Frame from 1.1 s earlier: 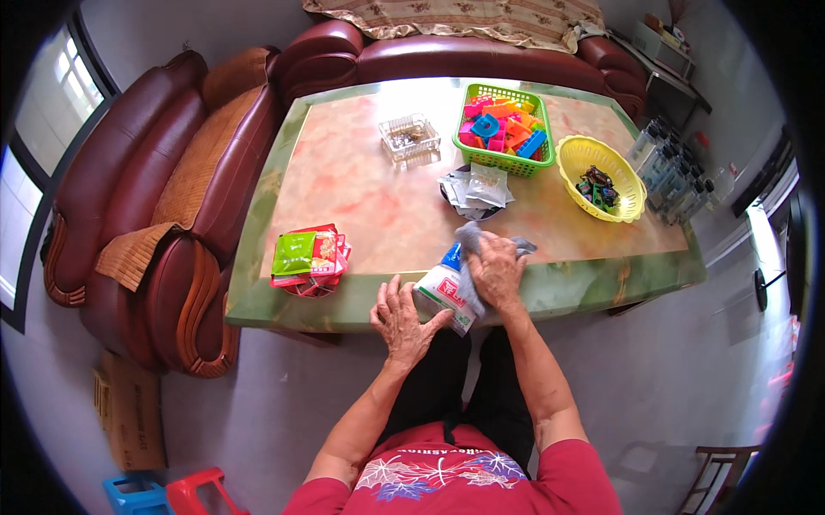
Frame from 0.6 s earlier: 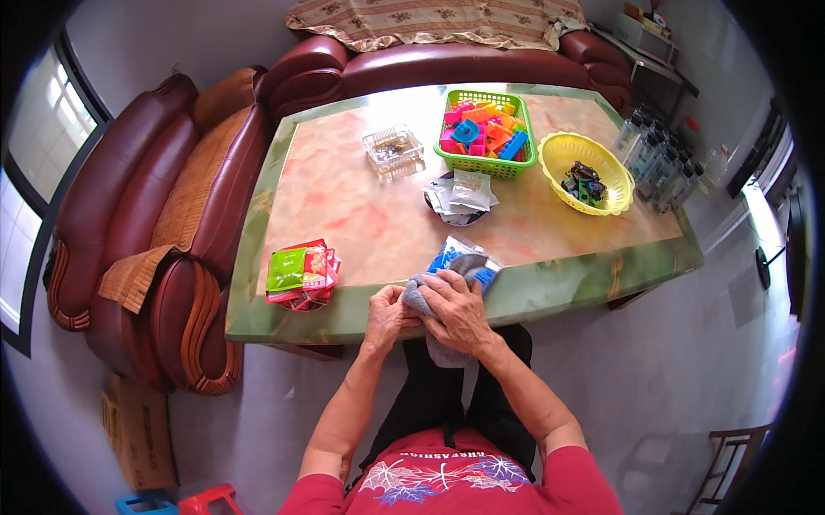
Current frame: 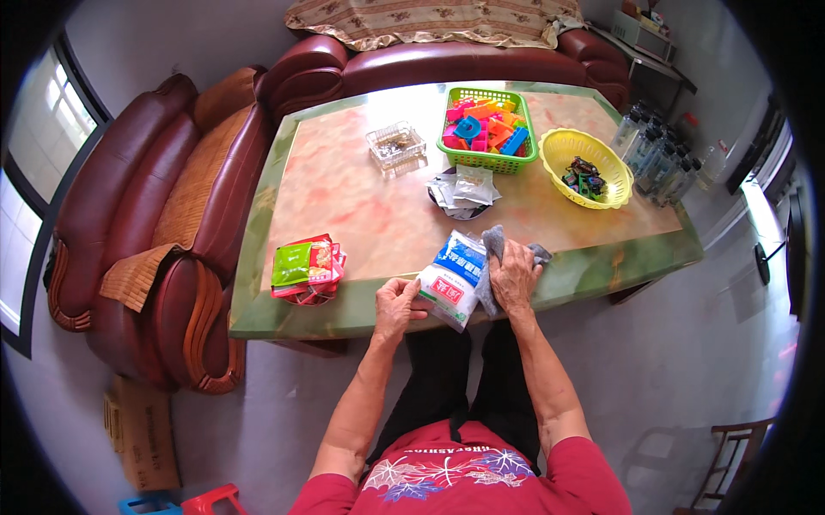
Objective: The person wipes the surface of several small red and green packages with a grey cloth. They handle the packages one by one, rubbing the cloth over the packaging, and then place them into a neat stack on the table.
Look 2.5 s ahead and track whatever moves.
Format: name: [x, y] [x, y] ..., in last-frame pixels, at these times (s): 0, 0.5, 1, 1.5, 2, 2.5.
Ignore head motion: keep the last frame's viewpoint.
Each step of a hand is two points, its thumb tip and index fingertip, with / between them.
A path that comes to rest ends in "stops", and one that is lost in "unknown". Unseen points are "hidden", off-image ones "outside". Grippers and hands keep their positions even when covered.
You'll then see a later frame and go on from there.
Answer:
blue and white plastic package: [454, 279] [459, 272] [456, 275] [491, 255] [472, 280] [461, 287]
grey cloth: [500, 259] [438, 293] [502, 279] [510, 294] [472, 289] [496, 276]
left hand: [418, 278]/[420, 286] [388, 262]/[416, 278] [429, 280]/[421, 285] [476, 296]/[478, 284] [449, 328]/[457, 321] [450, 324]/[464, 319]
right hand: [490, 258]/[503, 241] [424, 304]/[415, 283] [488, 271]/[497, 251] [512, 274]/[509, 268] [455, 301]/[459, 273] [481, 285]/[483, 260]

